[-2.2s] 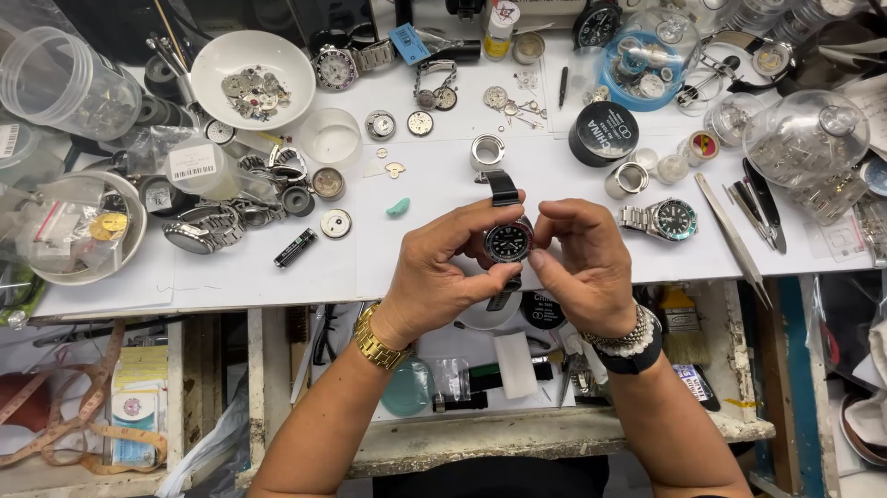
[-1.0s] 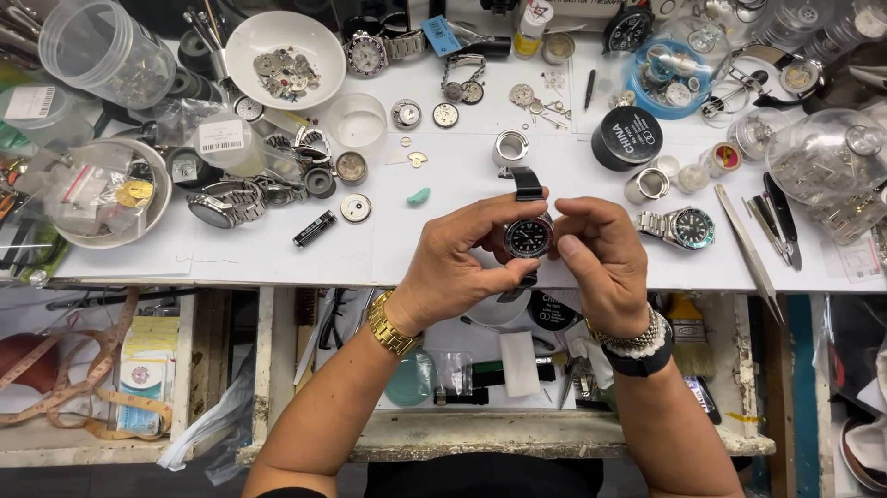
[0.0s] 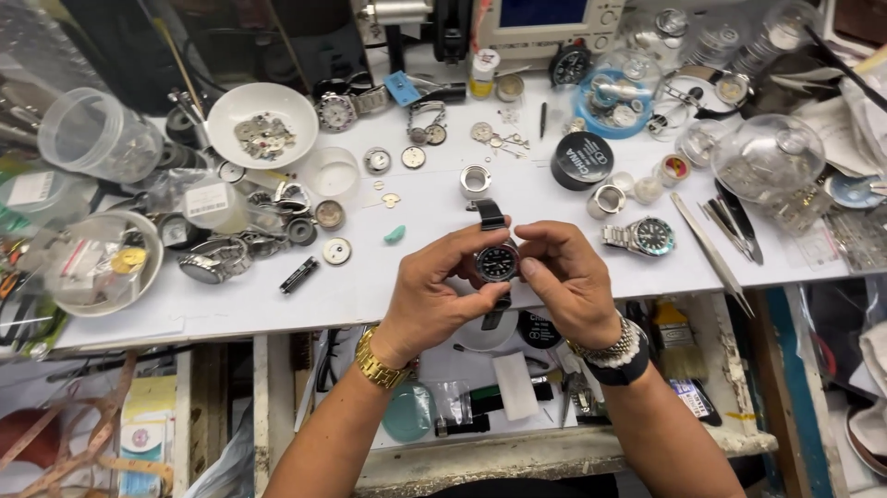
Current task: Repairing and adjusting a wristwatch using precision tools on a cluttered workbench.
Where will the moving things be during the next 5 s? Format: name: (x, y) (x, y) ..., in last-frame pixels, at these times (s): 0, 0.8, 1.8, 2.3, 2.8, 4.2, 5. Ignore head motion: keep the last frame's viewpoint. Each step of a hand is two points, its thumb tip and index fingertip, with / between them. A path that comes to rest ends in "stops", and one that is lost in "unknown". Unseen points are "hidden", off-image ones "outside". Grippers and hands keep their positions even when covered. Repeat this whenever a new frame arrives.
large black-dial watch with white numerals: (570, 65) (570, 65) (570, 65) (564, 68) (562, 58) (544, 73) (544, 73)
right hand: (526, 263)/(522, 226) (522, 267)/(518, 225) (545, 237)/(550, 208) (571, 60)/(586, 41) (537, 62)/(580, 50) (551, 248)/(561, 238) (526, 253)/(525, 227)

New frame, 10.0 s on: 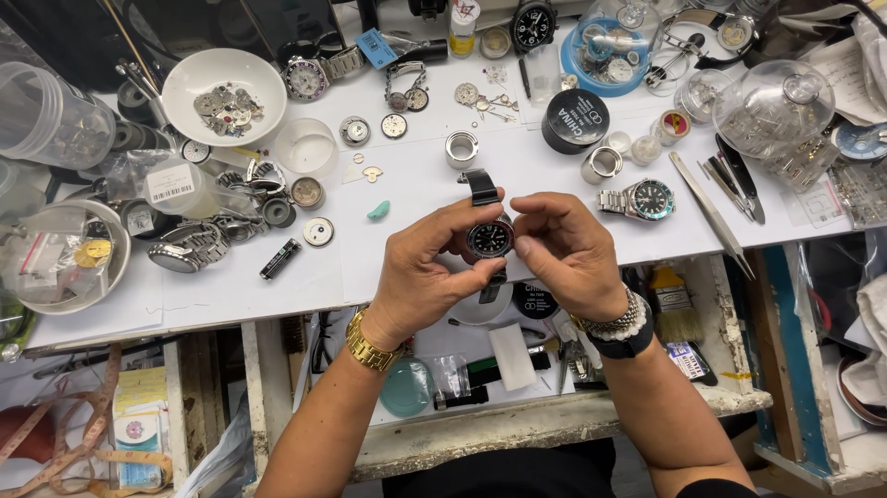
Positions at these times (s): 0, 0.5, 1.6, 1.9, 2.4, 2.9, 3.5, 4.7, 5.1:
black-strap watch with dark red bezel: (491, 238) (490, 239) (488, 237) (485, 234) (485, 233) (487, 237) (486, 238) (454, 292) (470, 308)
gold bracelet watch: (371, 344) (370, 345) (366, 344) (366, 344) (367, 344) (366, 344) (368, 345) (375, 476) outside
left hand: (507, 263)/(499, 207) (505, 263)/(497, 207) (505, 261)/(492, 201) (501, 261)/(485, 202) (502, 261)/(486, 200) (503, 264)/(487, 200) (505, 264)/(489, 202) (482, 290)/(443, 276) (492, 312)/(465, 297)
right hand: (520, 243)/(518, 200) (521, 244)/(520, 199) (525, 227)/(518, 203) (516, 232)/(516, 227) (525, 220)/(510, 242) (527, 221)/(510, 246) (520, 237)/(512, 246) (421, 454)/(446, 416) (435, 448)/(447, 431)

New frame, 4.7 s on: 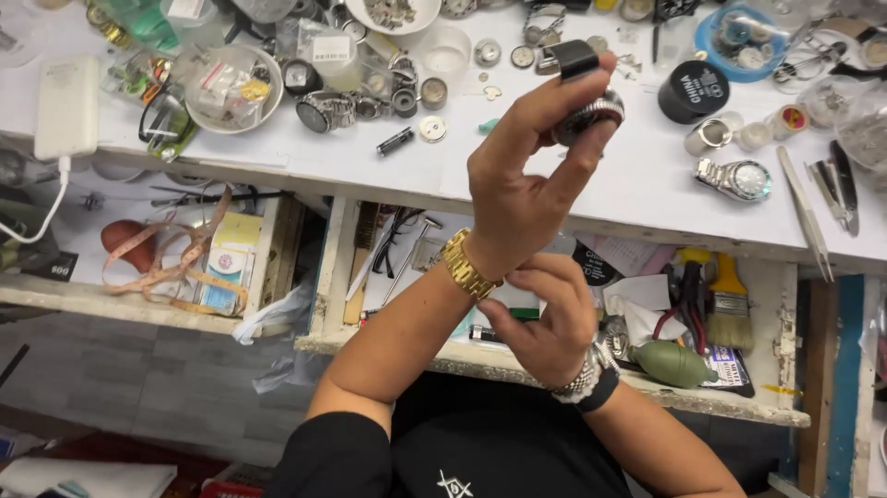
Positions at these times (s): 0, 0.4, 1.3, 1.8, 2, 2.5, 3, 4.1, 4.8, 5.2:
black-strap watch with dark red bezel: (589, 116) (604, 123) (632, 323) (620, 310) (581, 278) (617, 295) (557, 320) (593, 297) (616, 280) (582, 289)
gold bracelet watch: (467, 267) (477, 275) (453, 335) (516, 214) (564, 219) (526, 261) (501, 280) (532, 266) (537, 256) (545, 249)
left hand: (607, 129)/(594, 86) (615, 141)/(610, 100) (615, 353)/(677, 273) (725, 136)/(753, 22) (770, 130)/(799, 30) (627, 210)/(652, 206) (568, 256)/(593, 247) (553, 297)/(558, 257) (560, 285)/(573, 266) (573, 262)/(562, 274)
right hand: (484, 302)/(517, 273) (498, 301)/(513, 286) (656, 307)/(610, 268) (597, 302)/(616, 269) (537, 268)/(563, 239) (569, 284)/(577, 279) (517, 300)/(528, 300) (552, 288)/(578, 278) (564, 287)/(573, 268) (541, 281)/(557, 277)

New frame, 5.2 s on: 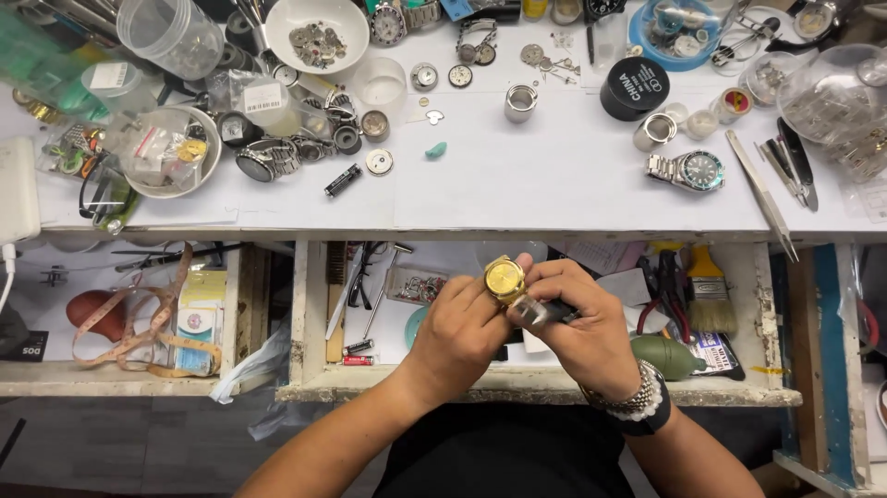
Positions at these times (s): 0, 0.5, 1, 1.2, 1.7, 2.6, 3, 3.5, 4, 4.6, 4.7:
black-strap watch with dark red bezel: (549, 313) (579, 339) (594, 270) (578, 273) stops
gold bracelet watch: (504, 279) (519, 333) (498, 84) outside (438, 32) (433, 48) hidden hidden hidden hidden hidden
left hand: (530, 294)/(523, 305) (531, 362)/(529, 303) (510, 111)/(502, 93) (451, 18)/(444, 10) (423, 35)/(436, 30) (417, 55)/(426, 45) (466, 40)/(483, 19) (462, 45)/(492, 30) (467, 67)/(485, 51) (447, 51)/(456, 35) (461, 57)/(463, 39)
right hand: (508, 309)/(523, 303) (535, 355)/(551, 340) (566, 280)/(558, 249) (551, 278)/(538, 256) (547, 270)/(535, 248) stops

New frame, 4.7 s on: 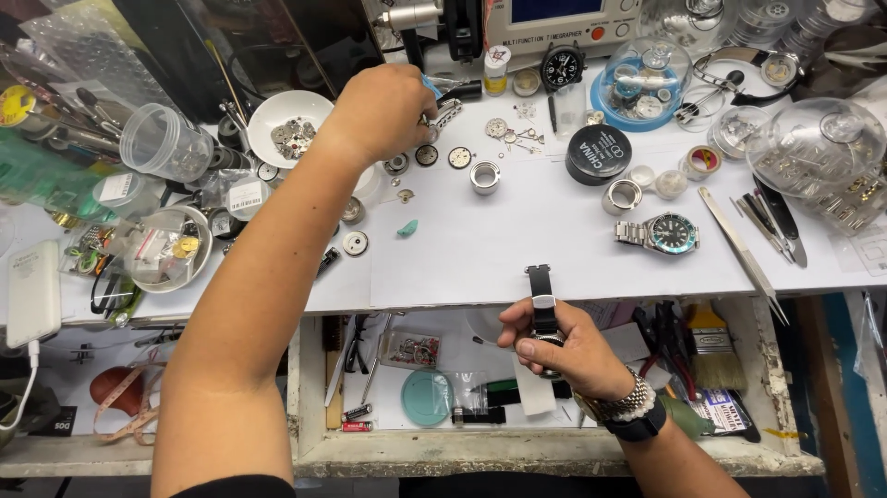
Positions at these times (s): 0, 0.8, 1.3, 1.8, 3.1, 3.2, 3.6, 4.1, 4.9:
black-strap watch with dark red bezel: (546, 339) (547, 344) (450, 364) (387, 373) (483, 357) (488, 368) (508, 362) (511, 348) (486, 357)
left hand: (429, 134)/(431, 117) (498, 250)/(474, 243) (399, 316)/(411, 291) (276, 312)/(333, 261) (506, 366)/(487, 325) (512, 370)/(502, 342) (515, 377)/(505, 341) (502, 348)/(506, 335) (493, 337)/(496, 331)
right hand: (518, 343)/(506, 320) (520, 349)/(511, 328) (465, 384)/(453, 350) (496, 407)/(493, 392) (489, 382)/(507, 324) (493, 359)/(503, 337) (599, 306)/(585, 306) (592, 308)/(571, 306) (484, 378)/(498, 329)

